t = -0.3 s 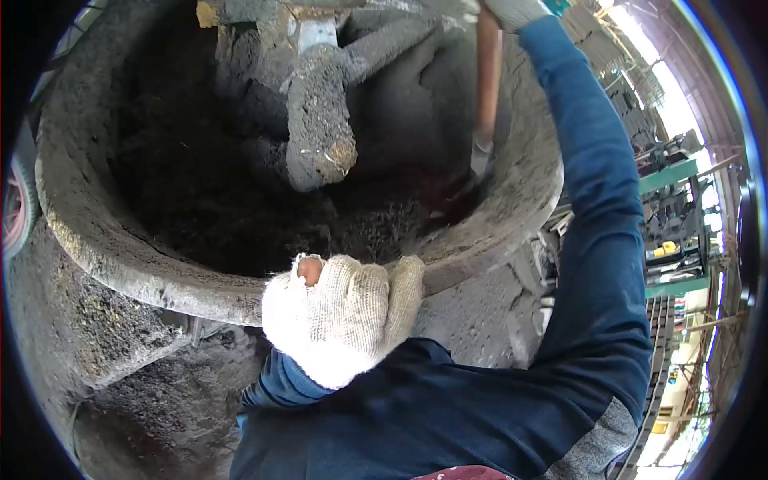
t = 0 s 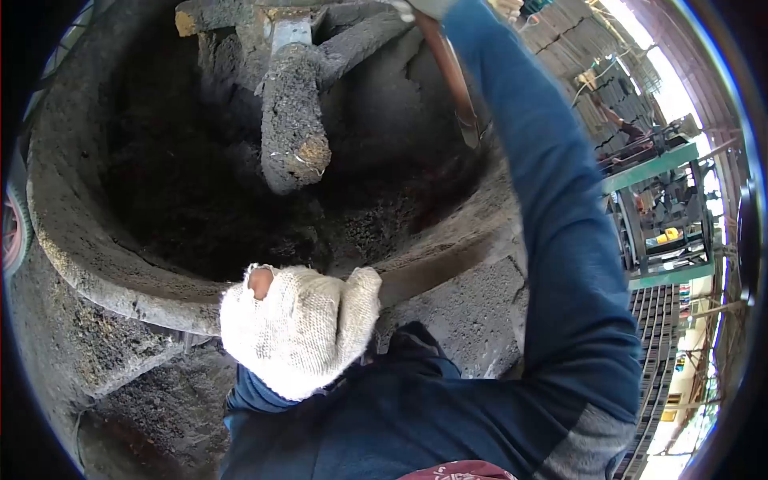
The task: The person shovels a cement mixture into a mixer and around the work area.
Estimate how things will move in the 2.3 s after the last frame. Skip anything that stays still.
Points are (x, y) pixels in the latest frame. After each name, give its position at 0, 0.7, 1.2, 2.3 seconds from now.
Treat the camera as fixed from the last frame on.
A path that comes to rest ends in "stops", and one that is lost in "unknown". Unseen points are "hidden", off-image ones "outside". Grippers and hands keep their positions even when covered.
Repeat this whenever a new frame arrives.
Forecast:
wooden-handled shovel: (454, 78) (531, 75) (578, 80) (538, 64)

